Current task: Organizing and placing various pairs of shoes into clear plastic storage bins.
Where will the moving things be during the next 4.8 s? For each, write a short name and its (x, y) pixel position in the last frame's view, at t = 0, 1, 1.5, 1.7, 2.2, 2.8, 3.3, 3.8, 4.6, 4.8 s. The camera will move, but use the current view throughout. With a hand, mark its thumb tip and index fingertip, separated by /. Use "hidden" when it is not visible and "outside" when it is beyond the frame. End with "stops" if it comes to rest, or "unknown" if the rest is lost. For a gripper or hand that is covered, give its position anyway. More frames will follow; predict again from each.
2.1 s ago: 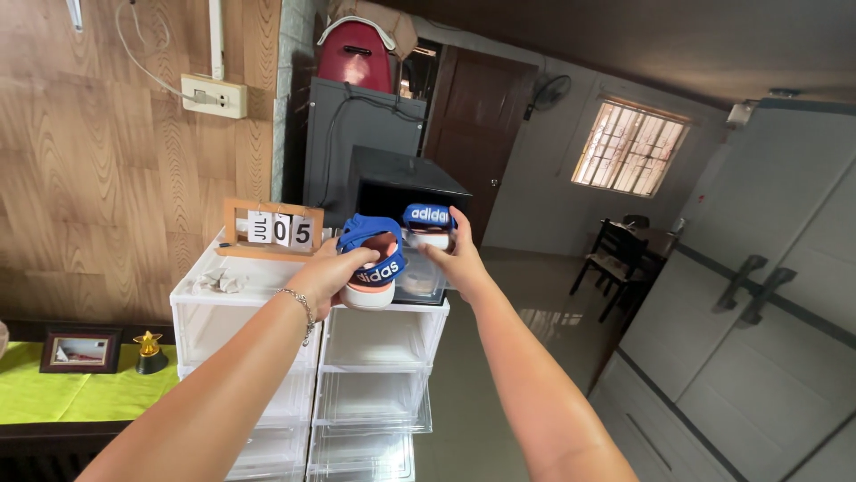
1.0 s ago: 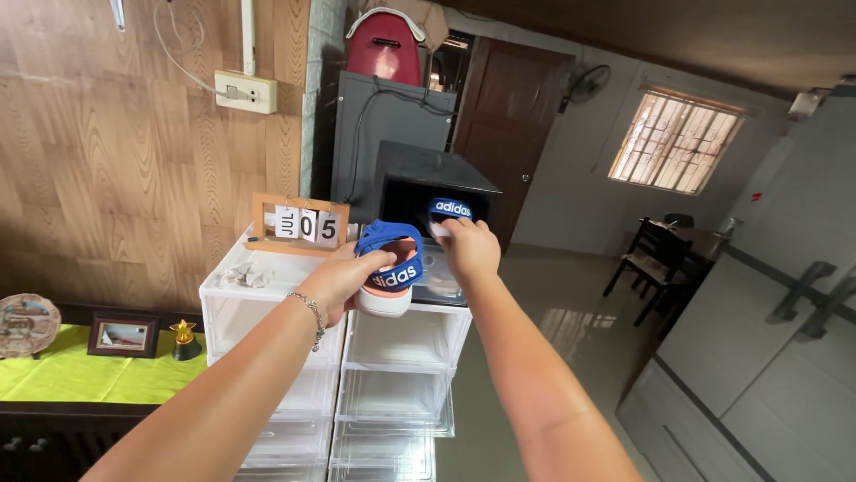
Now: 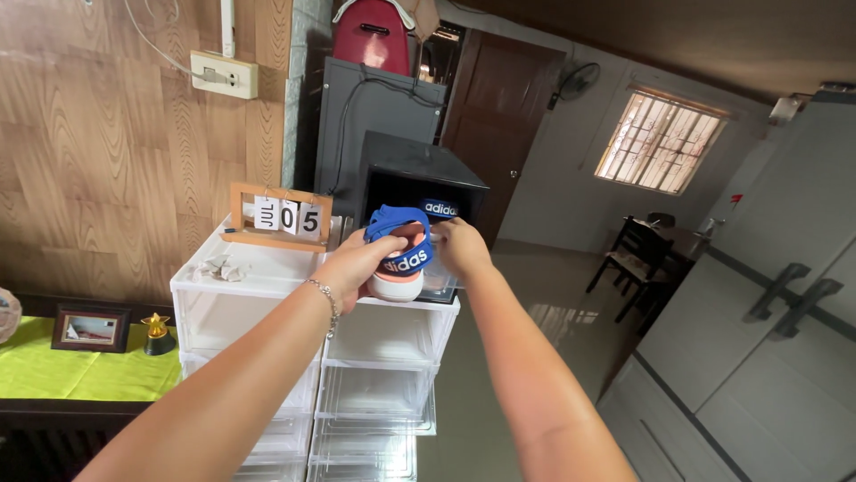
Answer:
blue adidas sandal: (399, 252) (408, 225) (402, 220) (407, 217) (412, 218) (409, 219) (391, 227) stops
clear plastic door of black shoe box: (433, 268) (433, 268) (433, 268) (433, 268) (433, 268) (433, 268) (433, 268) (405, 273) (393, 225) (400, 219)
left hand: (402, 241)/(414, 232) (422, 256)/(404, 227) (406, 246)/(389, 229) (408, 244)/(378, 206) (404, 241)/(387, 228) (386, 237)/(387, 235) (375, 243)/(387, 240) (366, 291)/(370, 272) (368, 205)/(381, 163) (369, 190)/(378, 154)
right hand: (443, 238)/(431, 229) (436, 258)/(430, 246) (435, 259)/(430, 248) (435, 259)/(432, 248) (437, 261)/(433, 252) (440, 262)/(437, 253) (457, 261)/(442, 247) (457, 313)/(447, 263) (468, 219)/(473, 184) (470, 211)/(469, 174)

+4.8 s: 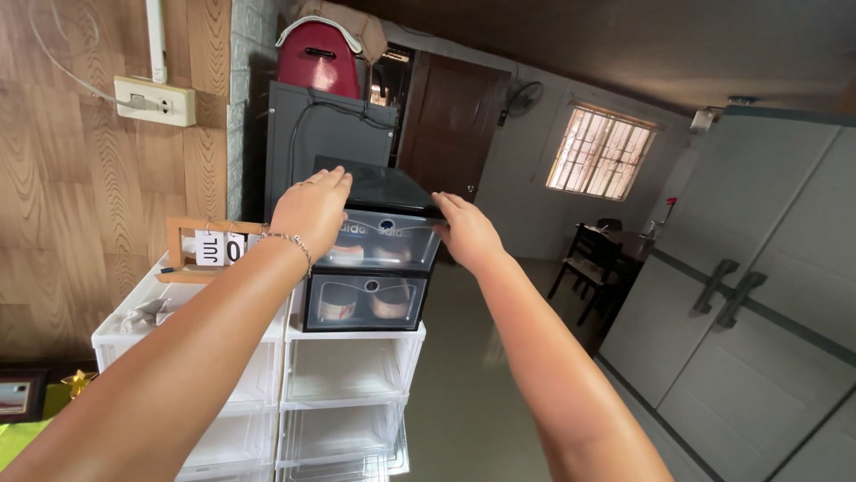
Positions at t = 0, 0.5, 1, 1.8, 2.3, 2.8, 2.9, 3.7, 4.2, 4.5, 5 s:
clear plastic door of black shoe box: (377, 238) (381, 233) (381, 231) (411, 264) (411, 264) (411, 264) (411, 264) (411, 264) hidden hidden hidden
left hand: (336, 210)/(345, 175) (331, 204)/(338, 199) (330, 203)/(336, 203) (349, 236)/(339, 190) (371, 304)/(338, 239) (368, 414)/(322, 353) (359, 436)/(313, 373) outside/(300, 467) outside outside outside
right hand: (437, 229)/(435, 193) (436, 218)/(434, 202) (437, 215)/(434, 202) (432, 238)/(434, 204) (424, 291)/(442, 245) (379, 414)/(403, 351) (369, 429)/(393, 365) outside/(364, 454) outside outside outside

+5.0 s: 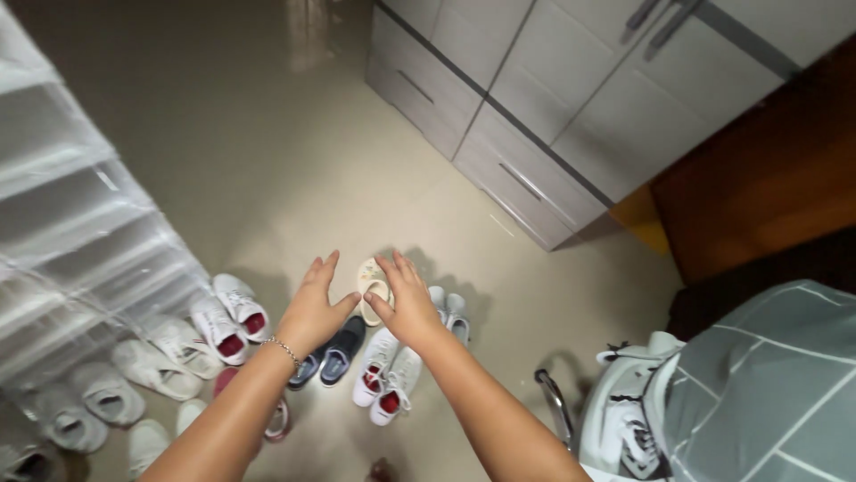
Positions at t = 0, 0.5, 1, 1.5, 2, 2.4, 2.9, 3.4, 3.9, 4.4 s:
cream clog with blue and yellow charms: (379, 279) (379, 279) (379, 279) (379, 279) (379, 279) (379, 279) (398, 291) (396, 281) (394, 248) (391, 213)
cream clog with pink and dark charms: (374, 291) (374, 291) (374, 291) (374, 291) (374, 291) (374, 291) (420, 285) (419, 266) (425, 226) (433, 184)
left hand: (357, 298)/(334, 252) (413, 292)/(397, 256) (415, 286)/(404, 256) (416, 295)/(401, 274) (403, 318)/(390, 303) (401, 326)/(391, 314) (399, 326)/(388, 315) (391, 323)/(364, 310) (390, 285)/(368, 289) (392, 273)/(372, 254)
right hand: (367, 298)/(379, 256) (425, 289)/(434, 257) (432, 284)/(442, 263) (426, 284)/(429, 271) (410, 312)/(417, 305) (400, 318)/(413, 309) (404, 312)/(413, 310) (403, 300)/(413, 301) (400, 266)/(407, 266) (401, 228)/(409, 220)

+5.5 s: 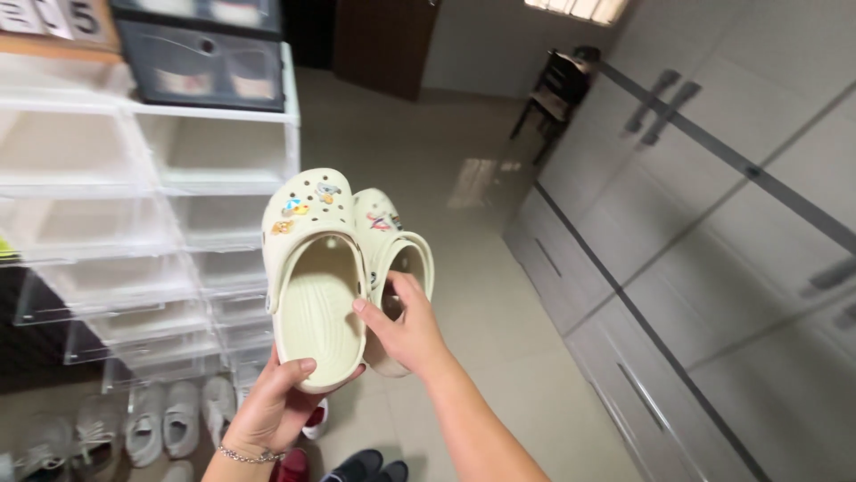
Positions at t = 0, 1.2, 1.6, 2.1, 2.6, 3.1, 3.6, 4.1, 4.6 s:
cream clog with blue and yellow charms: (314, 278) (162, 272) (138, 283) (99, 258) (53, 211) (72, 186) (111, 159) (129, 143) (150, 136)
cream clog with pink and dark charms: (393, 272) (286, 263) (281, 229) (261, 179) (259, 154) (274, 142) (290, 143) (302, 144) (304, 145)
left hand: (312, 363)/(318, 313) (176, 336)/(191, 297) (162, 340)/(179, 306) (126, 309)/(167, 293) (102, 273)/(140, 261) (125, 260)/(159, 250) (155, 227)/(183, 227) (161, 210)/(189, 210) (174, 195)/(199, 198)
right hand: (358, 306)/(372, 276) (313, 345)/(279, 277) (304, 313)/(283, 247) (265, 253)/(247, 199) (250, 206)/(239, 170) (252, 180)/(246, 151) (255, 167)/(261, 150) (279, 163)/(276, 152) (272, 163)/(276, 156)

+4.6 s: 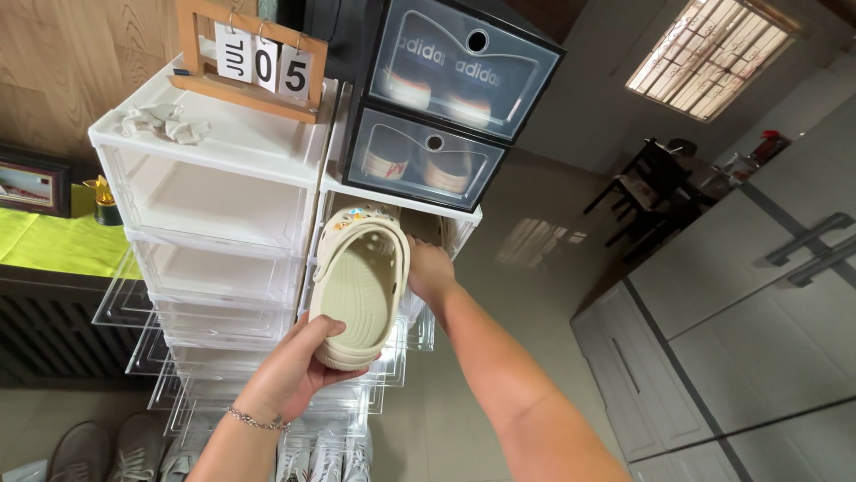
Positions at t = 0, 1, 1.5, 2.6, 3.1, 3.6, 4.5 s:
cream clog with blue and yellow charms: (358, 287) (364, 276) (364, 267) (354, 252) (358, 233) (354, 229) (351, 219)
left hand: (337, 322)/(347, 311) (348, 309)/(354, 294) (358, 293)/(349, 279) (309, 280)/(313, 286) (315, 280)/(319, 287) (353, 277)/(331, 250) (378, 261)/(353, 245)
right hand: (403, 256)/(404, 247) (387, 265)/(392, 244) (388, 291)/(390, 275) (379, 278)/(369, 278) (376, 248)/(363, 247) (386, 225)/(380, 231) (396, 270)/(395, 249)

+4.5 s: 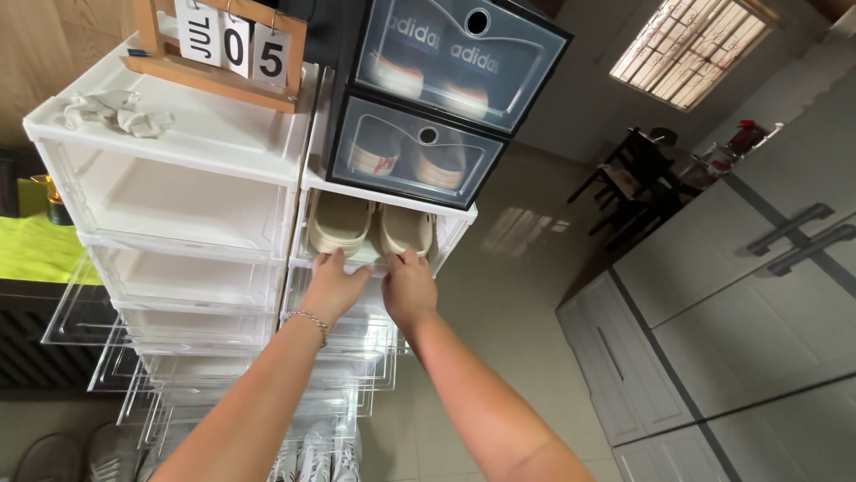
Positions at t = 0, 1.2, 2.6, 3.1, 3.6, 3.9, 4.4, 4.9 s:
left hand: (369, 268)/(340, 250) (377, 282)/(349, 249) outside/(574, 418) outside outside outside outside outside
right hand: (389, 277)/(387, 254) (392, 284)/(384, 258) (597, 481)/(623, 445) outside outside outside outside outside

